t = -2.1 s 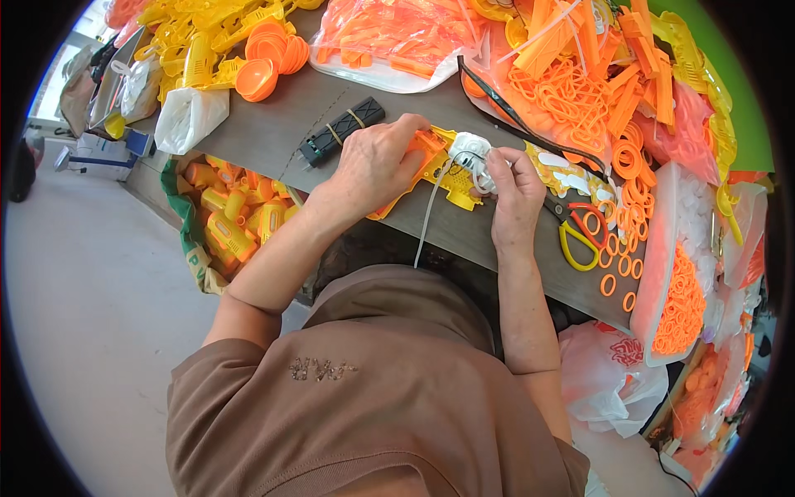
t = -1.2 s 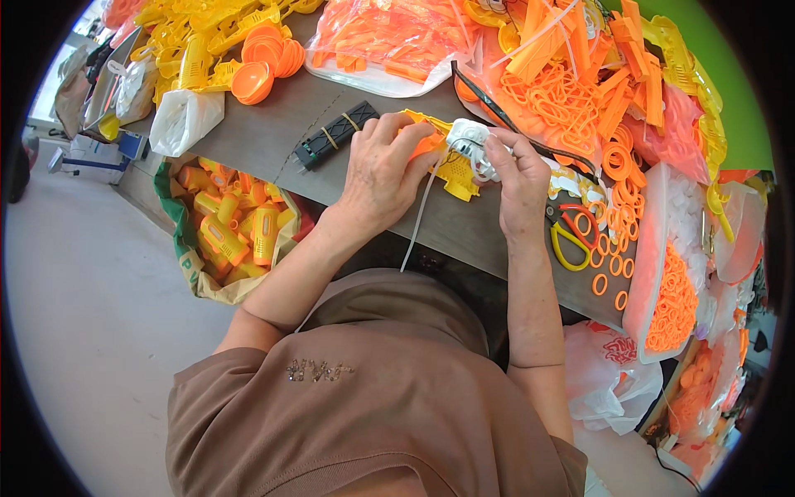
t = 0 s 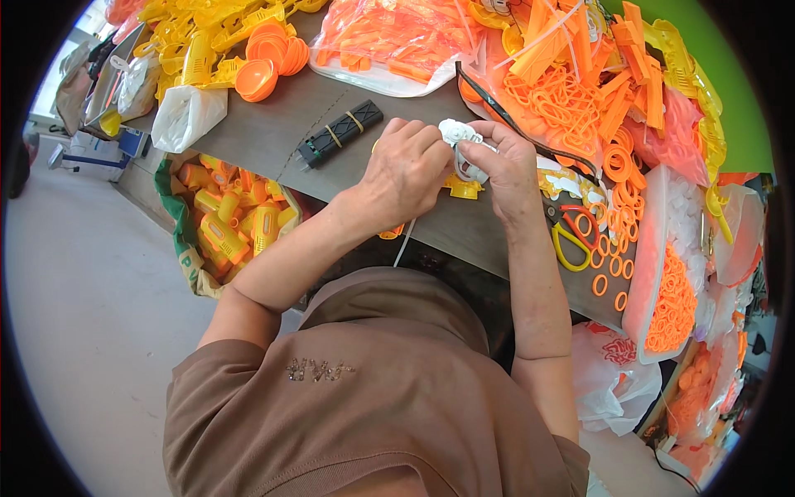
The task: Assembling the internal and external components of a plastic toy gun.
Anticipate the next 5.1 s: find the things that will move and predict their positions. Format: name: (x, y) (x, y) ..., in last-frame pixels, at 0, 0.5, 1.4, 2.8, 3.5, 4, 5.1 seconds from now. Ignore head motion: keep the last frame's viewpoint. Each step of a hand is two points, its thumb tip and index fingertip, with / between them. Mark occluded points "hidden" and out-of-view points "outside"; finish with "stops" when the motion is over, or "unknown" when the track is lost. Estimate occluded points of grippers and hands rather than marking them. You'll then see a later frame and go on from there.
yellow toy gun shell with orange insert: (450, 181) (450, 181) (394, 211) (411, 151) (414, 167) (418, 185) (421, 148)
white motor mechanism with tube: (462, 139) (464, 145) (461, 176) (455, 116) (466, 137) (471, 160) (468, 135)
left hand: (445, 167)/(441, 161) (439, 161)/(451, 148) (430, 161)/(457, 137) (430, 140)/(450, 98) (443, 154)/(463, 118) (448, 168)/(465, 134) (402, 170)/(406, 139)
right hand: (461, 145)/(456, 129) (458, 145)/(457, 133) (461, 202)/(466, 134) (447, 160)/(481, 90) (451, 182)/(487, 111) (478, 198)/(506, 149) (508, 273)/(511, 264)

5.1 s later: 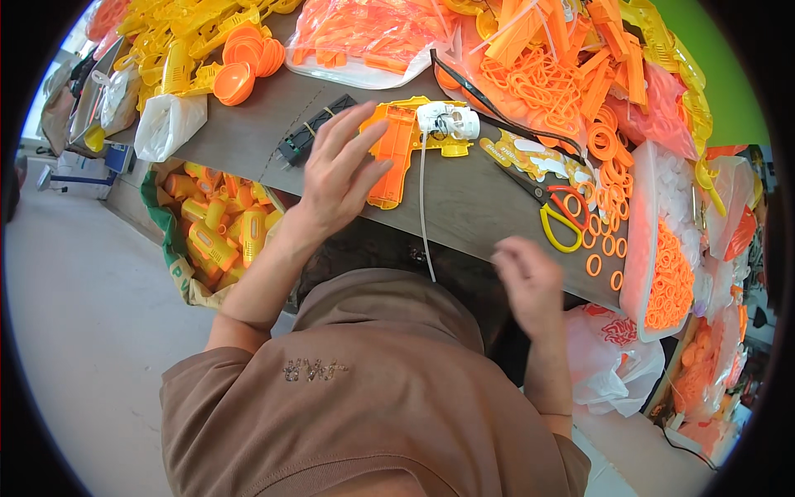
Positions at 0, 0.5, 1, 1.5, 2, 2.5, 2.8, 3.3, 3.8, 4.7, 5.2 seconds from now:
red and yellow scissors: (553, 206) (549, 201) (542, 254) (454, 277) (453, 277) (454, 282) (453, 281) (457, 283) (552, 222) (552, 213) (552, 213)
left hand: (384, 161)/(386, 129) (423, 264)/(432, 252) (426, 262)/(439, 254) (425, 264)/(439, 254) (424, 260)/(437, 254) (425, 261)/(436, 256) (426, 261)/(437, 254) (417, 283)/(425, 270) (164, 128)/(164, 125) (430, 215)/(445, 194) (454, 211)/(457, 198)
right hand: (500, 259)/(502, 250) (575, 220)/(565, 190) (533, 279)/(541, 224) (447, 292)/(443, 265) (439, 293)/(441, 267) (438, 298)/(444, 269) (436, 295)/(441, 268) (441, 300)/(450, 271) (558, 236)/(561, 207) (447, 208)/(450, 204) (467, 207)/(474, 191)

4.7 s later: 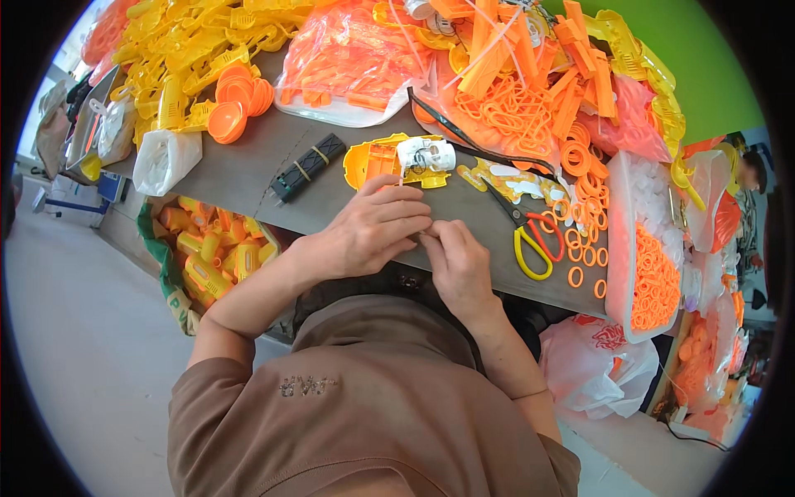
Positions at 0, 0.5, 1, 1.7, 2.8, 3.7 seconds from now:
translucent cap with straw: hidden hidden hidden hidden (454, 192) (440, 204)
left hand: (413, 242)/(426, 223) (435, 238)/(437, 225) (430, 228)/(426, 220) (435, 215)/(429, 210) (426, 203)/(422, 200) (429, 228)/(435, 183)
right hand: (429, 235)/(431, 231) (448, 233)/(453, 217) (599, 184)/(603, 173) (648, 210)/(650, 206) (469, 202)/(450, 170) (435, 225)/(456, 178)

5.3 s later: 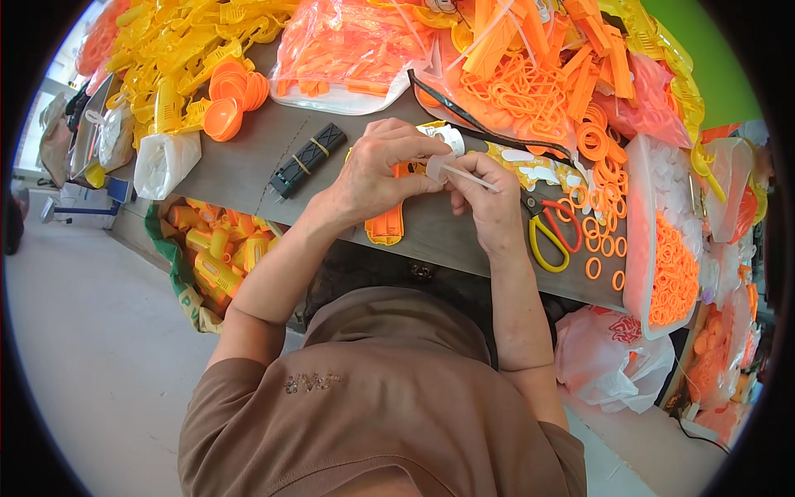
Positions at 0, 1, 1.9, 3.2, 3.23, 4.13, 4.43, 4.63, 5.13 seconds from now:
yellow toy gun shell with orange insert: (395, 186) (395, 186) (395, 186) (395, 181) (396, 182) (420, 182) stops
white motor mechanism with tube: (443, 138) (443, 138) (443, 138) (436, 160) (438, 161) (463, 163) stops
translucent cap with straw: (439, 168) (445, 168) (438, 167) (447, 187) (448, 189) (473, 191) stops
left hand: (435, 186)/(444, 151) (437, 167)/(444, 157) (432, 165)/(439, 154) (390, 212)/(387, 163) (392, 214)/(387, 164) unknown
right hand: (447, 168)/(446, 174) (459, 173)/(443, 163) (455, 188)/(441, 165) (447, 196)/(471, 161) (448, 199)/(473, 164) (657, 257)/(654, 261) (658, 249)/(659, 254) (660, 238)/(663, 243) (677, 248)/(677, 245)

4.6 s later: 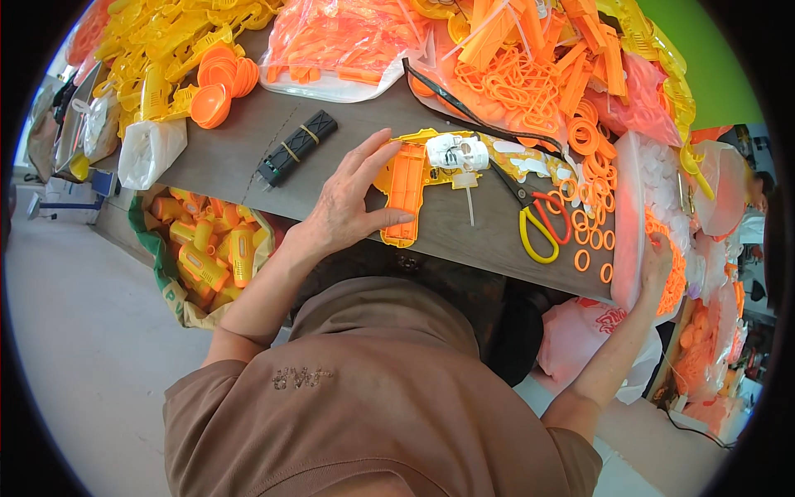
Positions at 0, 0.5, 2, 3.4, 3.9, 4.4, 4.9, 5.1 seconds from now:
orange ring trigger: hidden hidden (430, 223) (435, 192) (432, 194) stops
right hand: (648, 234)/(651, 239) (666, 245)/(665, 241) (437, 226)/(438, 216) (438, 212)/(446, 206) (436, 213)/(442, 208) (458, 145)/(471, 144) (458, 152)/(464, 149) (458, 154)/(462, 150)

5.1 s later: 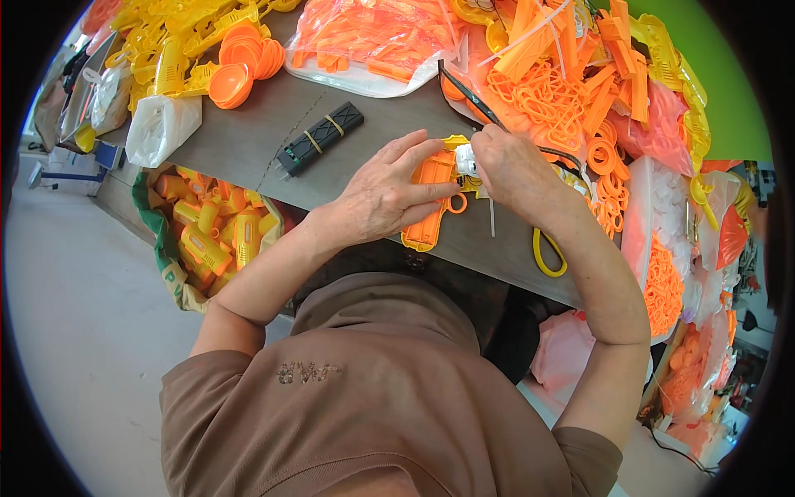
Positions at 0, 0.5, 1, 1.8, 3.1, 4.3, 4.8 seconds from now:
black battery pack with rubber bands: (320, 138) (320, 138) (320, 138) (320, 138) (396, 83) (436, 108) (425, 102)
right hand: (481, 161)/(486, 157) (481, 169)/(491, 156) (489, 172)/(488, 161) (486, 174)/(487, 166) (413, 256)/(422, 218) (409, 257)/(417, 221) (401, 256)/(410, 219)

